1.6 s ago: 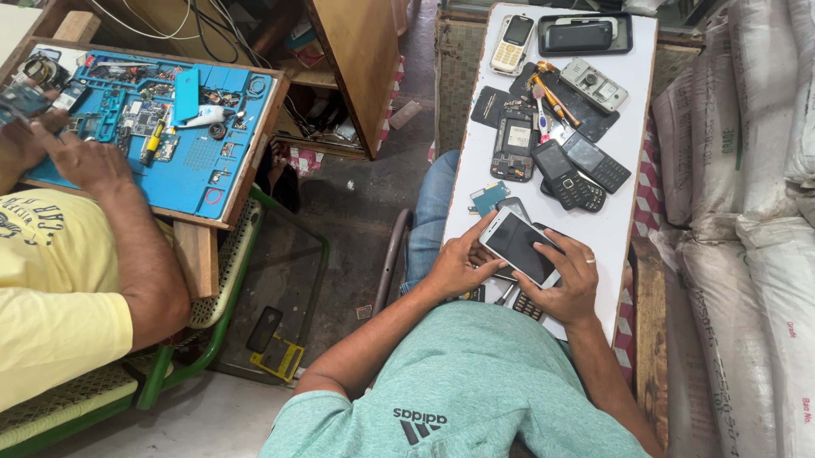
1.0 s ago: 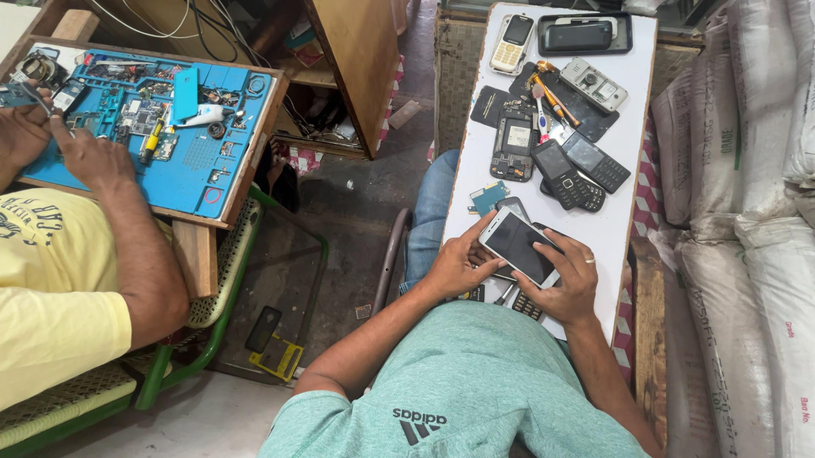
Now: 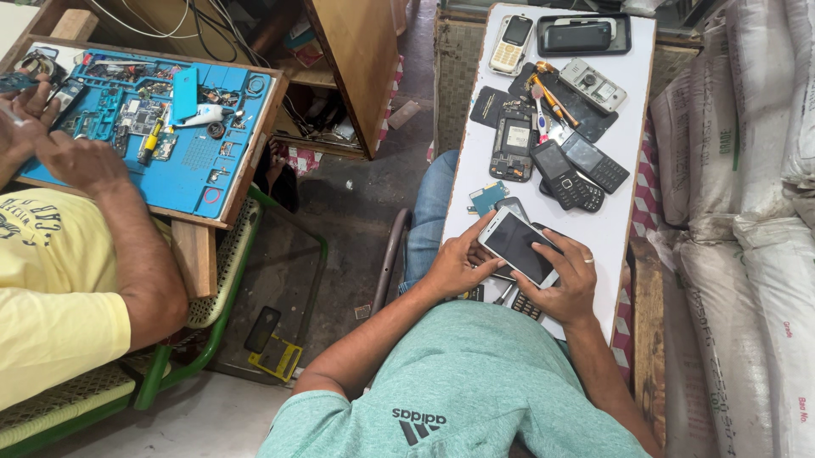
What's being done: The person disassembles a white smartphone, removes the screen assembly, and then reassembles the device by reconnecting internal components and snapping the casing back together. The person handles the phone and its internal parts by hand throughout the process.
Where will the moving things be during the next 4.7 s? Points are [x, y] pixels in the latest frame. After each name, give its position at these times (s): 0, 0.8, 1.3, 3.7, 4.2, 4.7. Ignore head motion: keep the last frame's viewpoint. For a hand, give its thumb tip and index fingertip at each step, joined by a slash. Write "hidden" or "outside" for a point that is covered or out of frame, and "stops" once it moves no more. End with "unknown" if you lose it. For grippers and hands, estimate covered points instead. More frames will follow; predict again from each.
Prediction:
white smartphone: [521, 248] [520, 249] [520, 249] [534, 249] [534, 246] [538, 241]
right hand: [515, 273]/[535, 247] [515, 273]/[535, 248] [515, 272]/[536, 248] [526, 273]/[551, 248] [526, 271]/[552, 247] [527, 266]/[554, 239]

